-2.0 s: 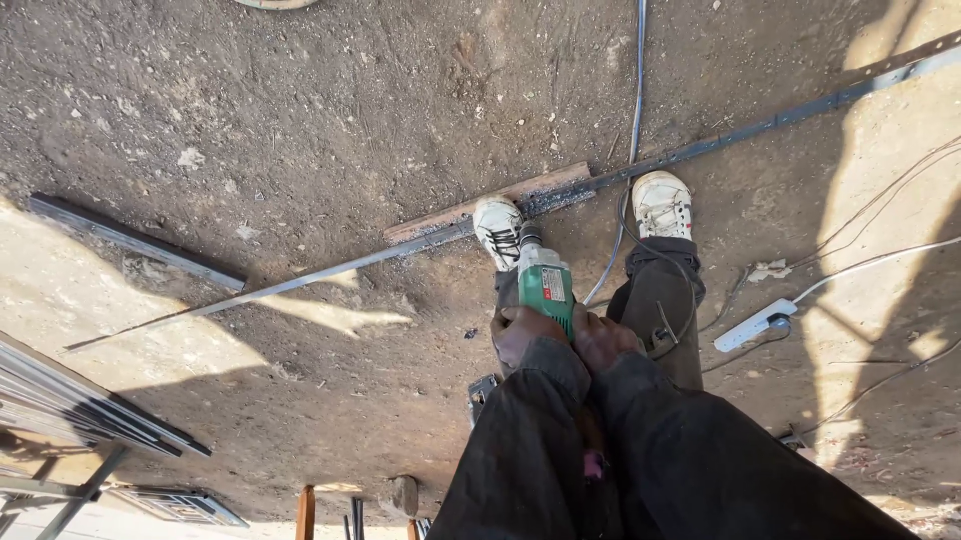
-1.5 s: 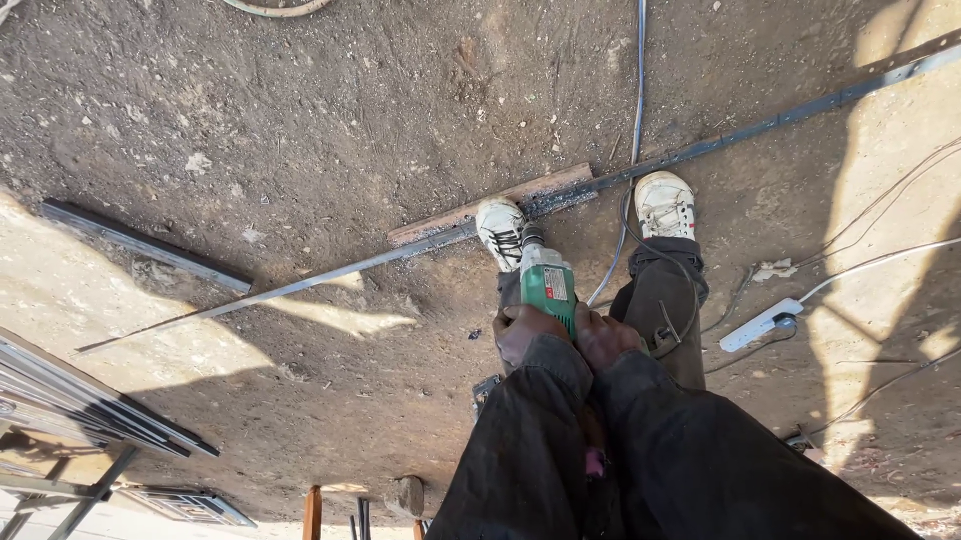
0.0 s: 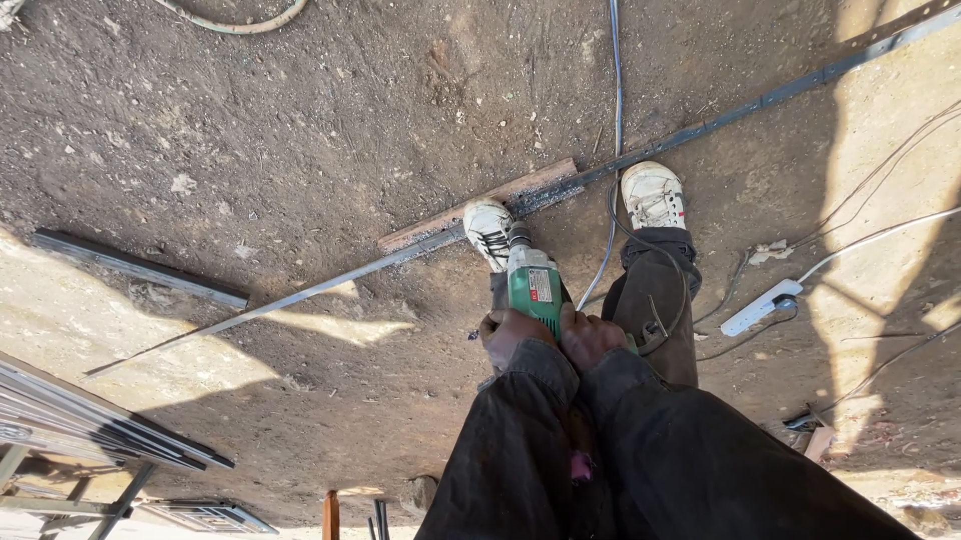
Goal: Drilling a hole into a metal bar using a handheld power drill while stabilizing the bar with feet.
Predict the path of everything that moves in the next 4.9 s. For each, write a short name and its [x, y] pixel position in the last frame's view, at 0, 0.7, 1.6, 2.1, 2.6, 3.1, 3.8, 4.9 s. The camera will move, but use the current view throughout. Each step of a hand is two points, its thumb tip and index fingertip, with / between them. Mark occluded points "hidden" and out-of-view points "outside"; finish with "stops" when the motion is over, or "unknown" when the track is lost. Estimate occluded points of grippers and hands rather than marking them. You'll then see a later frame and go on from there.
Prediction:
left hand: [485, 316]/[491, 317] [493, 301]/[504, 304] [494, 299]/[508, 306] [487, 311]/[498, 313] [492, 321]/[502, 323] [489, 316]/[500, 314] stops
right hand: [562, 338]/[567, 303] [562, 340]/[567, 305] [564, 335]/[573, 304] [572, 331]/[576, 309] [577, 334]/[582, 310] stops

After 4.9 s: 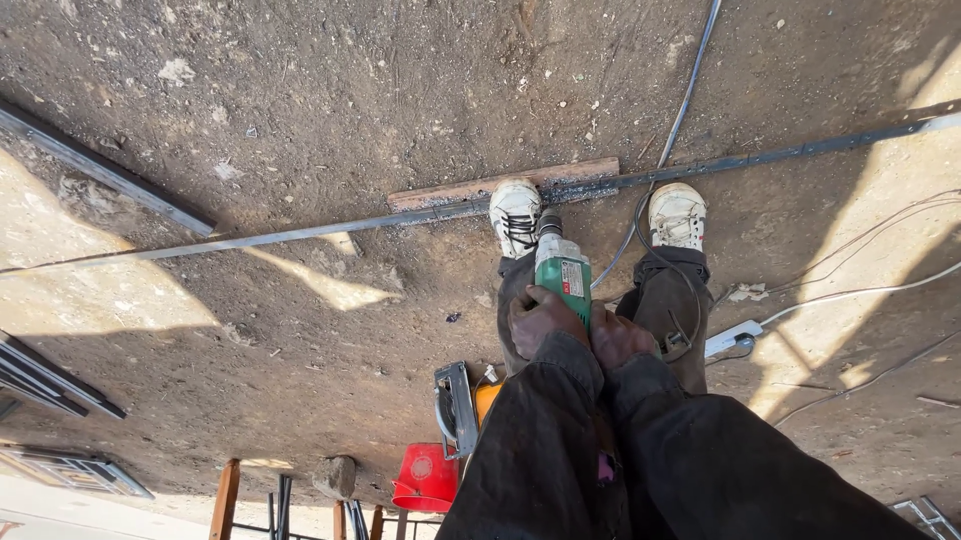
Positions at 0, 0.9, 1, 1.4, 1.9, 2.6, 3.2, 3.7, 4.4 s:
left hand: [512, 295]/[523, 298] [516, 293]/[522, 297] [517, 294]/[522, 297] [539, 281]/[541, 289] [537, 282]/[541, 292] [528, 280]/[533, 289] [534, 274]/[532, 285] stops
right hand: [592, 335]/[597, 304] [581, 336]/[592, 314] [582, 336]/[592, 308] [587, 332]/[592, 310] [591, 335]/[592, 306] [582, 333]/[590, 307] [571, 334]/[584, 308] stops

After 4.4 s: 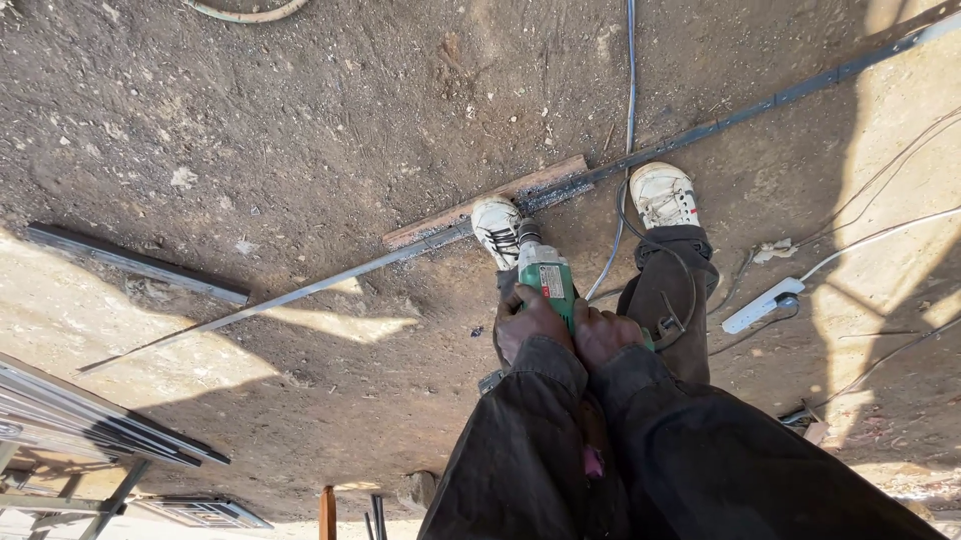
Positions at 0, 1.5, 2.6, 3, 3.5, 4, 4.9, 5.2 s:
left hand: [513, 286]/[521, 296] [545, 297]/[542, 295] stops

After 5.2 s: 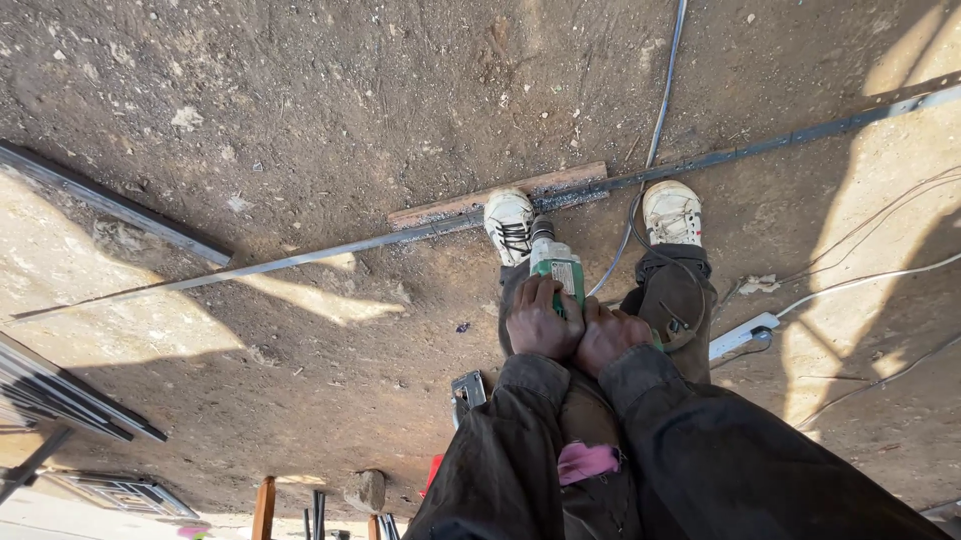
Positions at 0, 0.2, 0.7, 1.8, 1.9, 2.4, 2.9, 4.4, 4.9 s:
left hand: [561, 290]/[561, 289] [560, 290]/[560, 289] [562, 292]/[560, 290] [563, 290]/[561, 287] [564, 290]/[563, 288] [564, 289]/[562, 288] [562, 288]/[562, 286] [562, 289]/[559, 286] [584, 281]/[541, 281]

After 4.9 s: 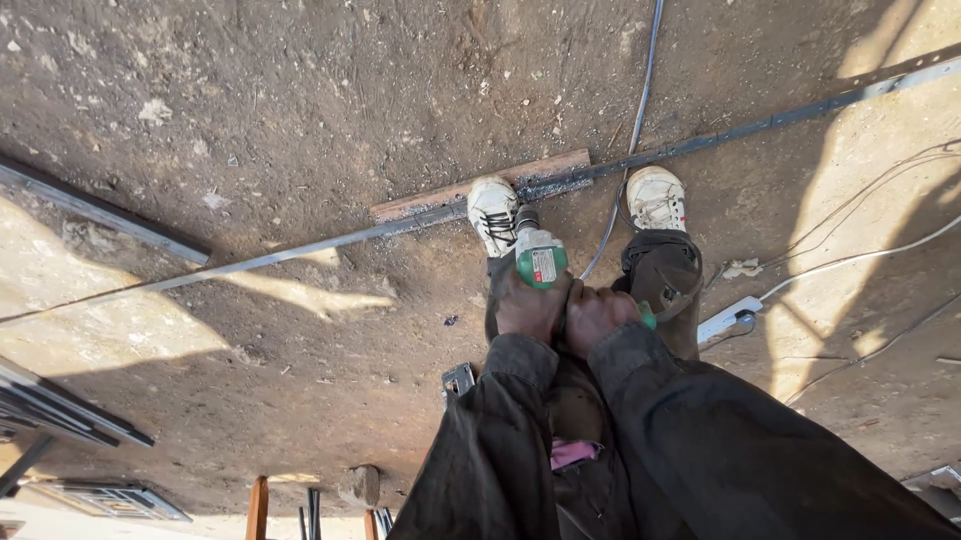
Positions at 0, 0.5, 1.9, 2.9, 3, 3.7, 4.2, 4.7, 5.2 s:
green corded power drill: [542, 266] [544, 269] [547, 265] [550, 265] [556, 268] [574, 319] [576, 344] [537, 315] [534, 298]
left hand: [567, 272]/[525, 273] [574, 272]/[530, 284] [577, 278]/[539, 283] [574, 263]/[537, 279] [582, 269]/[539, 282] [558, 243]/[550, 250] [539, 245]/[540, 252] [518, 222]/[519, 230] [524, 219]/[523, 228]
right hand: [570, 313]/[579, 292] [566, 315]/[577, 294] [569, 306]/[585, 289] [580, 312]/[587, 273] [585, 320]/[593, 278] [615, 374]/[614, 319] [615, 396]/[611, 348] [566, 369]/[564, 323] [556, 346]/[562, 303]

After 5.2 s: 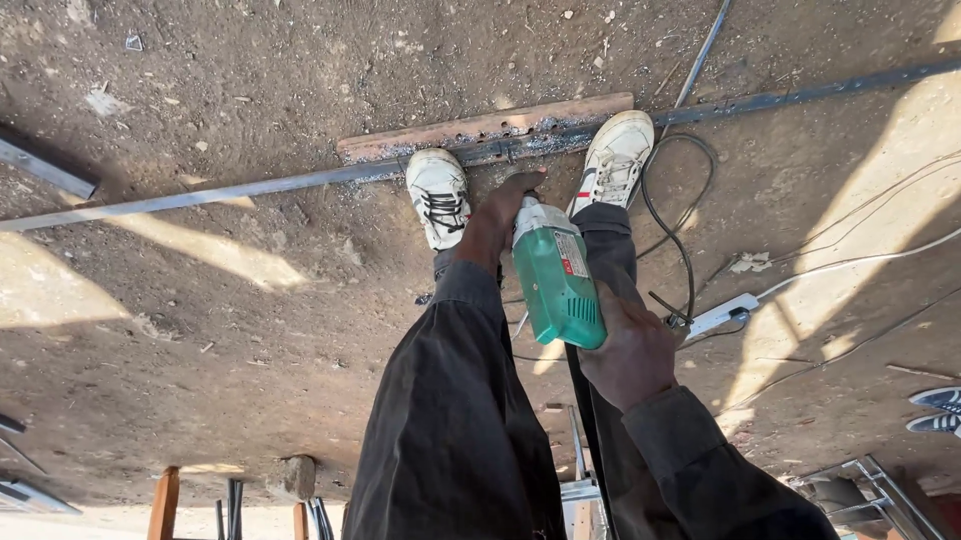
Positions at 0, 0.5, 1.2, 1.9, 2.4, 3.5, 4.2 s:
green corded power drill: [554, 274] [551, 276] [540, 258] [540, 238] [544, 239] [541, 238] [531, 240]
left hand: [547, 173]/[542, 186] [548, 174]/[538, 187] [527, 275]/[522, 275] [521, 257]/[521, 261] [514, 256]/[519, 257] [501, 259]/[501, 264] [494, 256]/[488, 263]
right hand: [582, 338]/[597, 283] [578, 340]/[592, 287] [580, 304]/[584, 275] [576, 286]/[586, 282] [590, 289]/[595, 295] [570, 291]/[585, 270] [547, 296]/[572, 262]

